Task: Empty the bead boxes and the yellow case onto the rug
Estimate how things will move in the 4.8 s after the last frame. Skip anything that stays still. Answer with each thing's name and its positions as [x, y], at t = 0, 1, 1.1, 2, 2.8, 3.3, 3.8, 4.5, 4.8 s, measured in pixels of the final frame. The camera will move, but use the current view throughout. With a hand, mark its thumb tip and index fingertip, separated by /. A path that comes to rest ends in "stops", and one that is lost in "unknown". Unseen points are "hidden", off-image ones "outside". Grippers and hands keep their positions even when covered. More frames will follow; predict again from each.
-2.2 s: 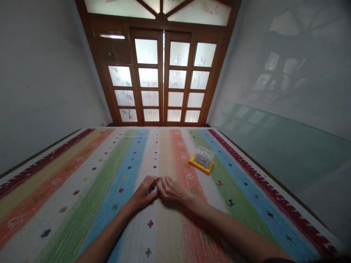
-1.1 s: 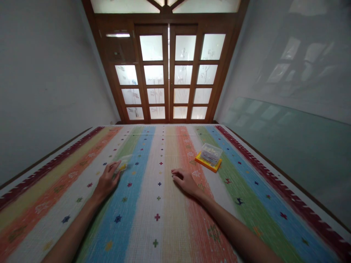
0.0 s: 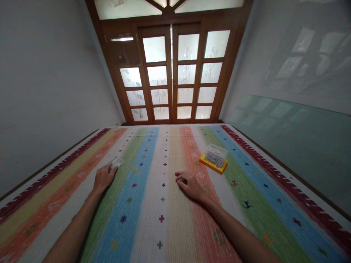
clear plastic box for yellow beads: [116, 164] [106, 175] [107, 176] [102, 176] stops
clear plastic box for cream beads: [217, 151] [217, 151] [215, 150] [178, 184] [170, 184] [170, 183] [170, 184] [169, 185] [175, 185]
left hand: [116, 166]/[114, 166] [110, 175]/[101, 176] [114, 174]/[108, 172] [136, 170]/[139, 167] [172, 191]/[172, 174] [172, 190]/[172, 174] [171, 191]/[172, 175] [172, 192]/[171, 175] [173, 193]/[169, 169]
right hand: [179, 182]/[175, 183] [215, 151]/[217, 144] [215, 152]/[217, 146] [181, 191]/[177, 182] [175, 190]/[171, 181] [174, 190]/[172, 181] [174, 190]/[171, 182] [174, 185]/[173, 183] [177, 172]/[177, 174]

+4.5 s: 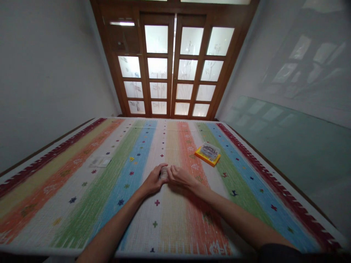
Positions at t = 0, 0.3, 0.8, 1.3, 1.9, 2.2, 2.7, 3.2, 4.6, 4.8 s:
clear plastic box for cream beads: [166, 174] [171, 174] [174, 173] [163, 174] [121, 154] [125, 150] [132, 150] [135, 151] [119, 146] [116, 150]
left hand: [167, 180]/[168, 166] [169, 181]/[166, 160] [167, 180]/[169, 171] [159, 183]/[158, 162] [122, 159]/[114, 147] [123, 160]/[122, 148] [123, 159]/[131, 149] [118, 156]/[130, 152] [118, 154]/[117, 154] [117, 155]/[117, 156]
right hand: [170, 175]/[168, 173] [173, 162]/[173, 165] [175, 155]/[174, 161] [168, 153]/[166, 159] [173, 162]/[172, 165] [172, 164]/[172, 167] [172, 167]/[172, 170] [171, 168]/[172, 172] [198, 148]/[196, 152] [207, 145]/[209, 141]

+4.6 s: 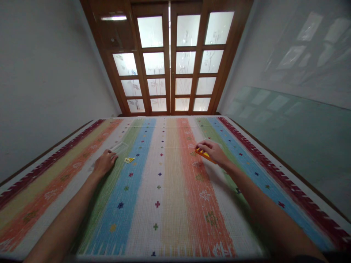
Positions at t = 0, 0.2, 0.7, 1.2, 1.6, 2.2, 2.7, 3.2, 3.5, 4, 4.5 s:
clear plastic box for brown beads: [210, 147] [210, 147] [210, 147] [179, 177] [173, 181] [172, 181] [170, 182] [169, 180] [173, 180] [167, 181] [112, 160]
left hand: [117, 156]/[116, 156] [115, 157]/[116, 157] [112, 161]/[114, 162] [112, 159]/[113, 160] [113, 158]/[113, 156] [136, 159]/[139, 157] [149, 177]/[150, 161] [169, 187]/[172, 168] [172, 193]/[169, 165] [163, 194]/[164, 167] [113, 167]/[103, 155]
right hand: [198, 145]/[196, 149] [208, 142]/[210, 137] [208, 147]/[208, 141] [180, 184]/[175, 168] [177, 192]/[168, 176] [176, 189]/[171, 181] [174, 187]/[171, 184] [172, 186]/[169, 185] [174, 174]/[171, 169] [174, 158]/[175, 161] [177, 166]/[176, 177]

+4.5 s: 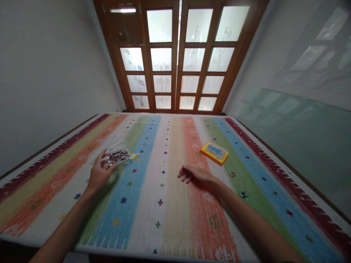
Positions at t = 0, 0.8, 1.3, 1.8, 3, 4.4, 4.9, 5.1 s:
clear plastic box for brown beads: [116, 154] [128, 148] [131, 150] [139, 141] [135, 136] stops
left hand: [117, 162]/[108, 149] [121, 158]/[130, 144] [118, 157]/[133, 149] [138, 144]/[137, 134] [144, 144]/[142, 140] [139, 154]/[141, 152] [137, 154]/[140, 152] [139, 155]/[141, 149]
right hand: [181, 165]/[180, 176] [181, 168]/[181, 175] [180, 169]/[181, 175] [180, 170]/[181, 175] [181, 171]/[182, 174] [184, 170]/[185, 174] [211, 153]/[213, 146] [212, 153]/[213, 146]

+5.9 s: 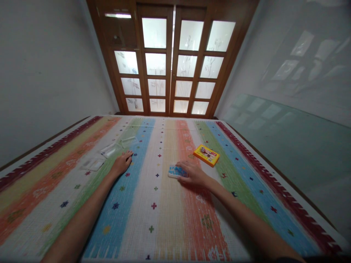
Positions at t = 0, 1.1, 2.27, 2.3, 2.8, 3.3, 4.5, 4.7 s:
clear plastic box for blue beads: [178, 172] [168, 174] [172, 178] [171, 178] [148, 172] [103, 160] [114, 150] [137, 154]
left hand: [130, 157]/[135, 154] [169, 184]/[169, 163] [167, 183]/[168, 164] [167, 184]/[168, 166] [145, 181]/[146, 163] [108, 167]/[101, 155] [115, 161]/[112, 149] [137, 162]/[134, 150]
right hand: [180, 179]/[175, 168] [172, 178]/[168, 168] [179, 157]/[177, 152] [178, 157]/[177, 152] [173, 154]/[170, 157] [174, 160]/[172, 164] [172, 164]/[172, 166] [170, 165]/[172, 166]

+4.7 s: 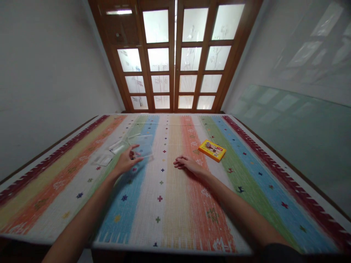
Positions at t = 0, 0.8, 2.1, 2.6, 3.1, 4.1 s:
clear plastic box for blue beads: [143, 150] [151, 136] [150, 130] stops
left hand: [143, 157]/[139, 146] [149, 143]/[152, 146] [140, 161]/[135, 148] [136, 155]/[137, 150] [139, 154]/[141, 153] [136, 150]/[138, 149]
right hand: [175, 160]/[177, 161] [185, 168]/[187, 172] [197, 157]/[198, 161] [205, 155]/[205, 159] [208, 156]/[207, 147] [216, 143]/[213, 144]

